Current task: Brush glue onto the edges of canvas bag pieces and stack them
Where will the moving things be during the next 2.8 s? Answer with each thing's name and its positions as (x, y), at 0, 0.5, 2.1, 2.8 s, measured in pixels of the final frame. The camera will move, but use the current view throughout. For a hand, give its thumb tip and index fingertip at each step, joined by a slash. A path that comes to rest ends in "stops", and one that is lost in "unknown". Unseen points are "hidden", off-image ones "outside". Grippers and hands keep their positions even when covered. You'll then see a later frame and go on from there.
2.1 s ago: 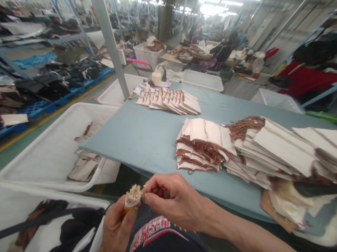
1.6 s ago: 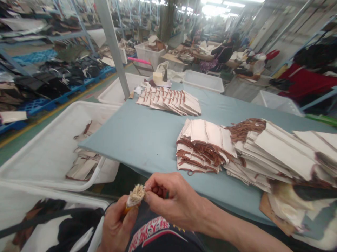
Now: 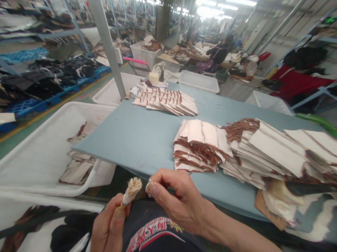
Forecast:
yellow-handled glue brush: (124, 204) (128, 198) (176, 156) (207, 159)
left hand: (119, 208)/(124, 200) (130, 200)/(130, 201) (184, 158)/(178, 161) (219, 160)/(210, 169)
right hand: (148, 186)/(152, 201) (147, 184)/(146, 192) (211, 163)/(185, 169) (231, 190)/(224, 201)

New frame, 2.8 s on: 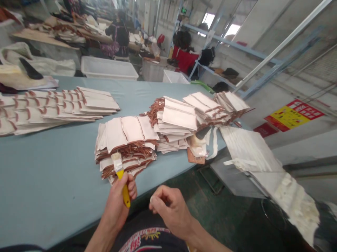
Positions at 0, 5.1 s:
yellow-handled glue brush: (122, 178) (215, 158)
right hand: (151, 197)/(153, 210) (215, 155)/(215, 158)

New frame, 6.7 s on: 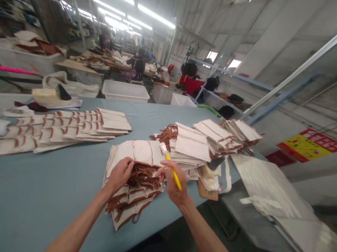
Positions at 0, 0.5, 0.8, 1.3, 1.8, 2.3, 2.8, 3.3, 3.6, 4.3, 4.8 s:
yellow-handled glue brush: (171, 165) (160, 145) (132, 141) (49, 168) outside outside outside outside outside hidden hidden
cream canvas bag piece with brown trim: (142, 154) (144, 156) (121, 167) (70, 225) (49, 246) outside outside outside outside outside outside
left hand: (138, 165)/(135, 164) (127, 148)/(124, 149) (77, 172)/(80, 174) (89, 205)/(81, 185) unknown
right hand: (167, 167)/(159, 165) (154, 152)/(151, 149) (131, 149)/(127, 148) (43, 186)/(35, 185) outside unknown

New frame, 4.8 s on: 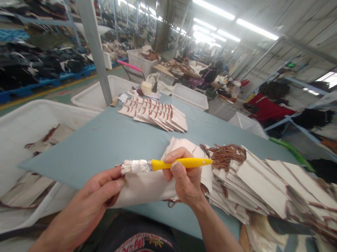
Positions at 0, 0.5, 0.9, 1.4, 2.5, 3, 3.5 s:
yellow-handled glue brush: (164, 165) (166, 170) (156, 171) (175, 171) (156, 190) (164, 180) (167, 179)
cream canvas bag piece with brown trim: (145, 190) (144, 192) (142, 193) (143, 192) (126, 178) (129, 170) (130, 171)
right hand: (176, 161)/(168, 162) (175, 169)/(167, 168) (159, 177)/(156, 172) (181, 173)/(172, 169) (165, 174)/(164, 188) (166, 165)/(168, 177) (167, 166)/(169, 179)

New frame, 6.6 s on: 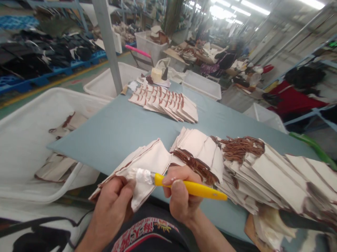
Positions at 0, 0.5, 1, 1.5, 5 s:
yellow-handled glue brush: (176, 184) (181, 169) (173, 168) (168, 173) (187, 195)
cream canvas bag piece with brown trim: hidden (147, 179) (150, 185) (146, 181) (137, 184)
right hand: (172, 179)/(161, 183) (168, 165)/(158, 169) (160, 166)/(155, 172) (167, 175)/(158, 180) (170, 199)/(163, 201)

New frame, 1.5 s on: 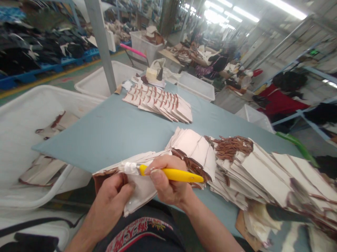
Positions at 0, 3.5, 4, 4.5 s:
yellow-handled glue brush: (158, 173) (175, 193) (160, 192) (141, 210)
cream canvas bag piece with brown trim: (138, 182) (129, 184) (131, 187) (132, 190)
left hand: (133, 180)/(133, 190) (126, 191)/(125, 205) unknown
right hand: (156, 174)/(148, 179) (157, 197)/(153, 200) (138, 196)/(135, 198) (115, 215)/(118, 208)

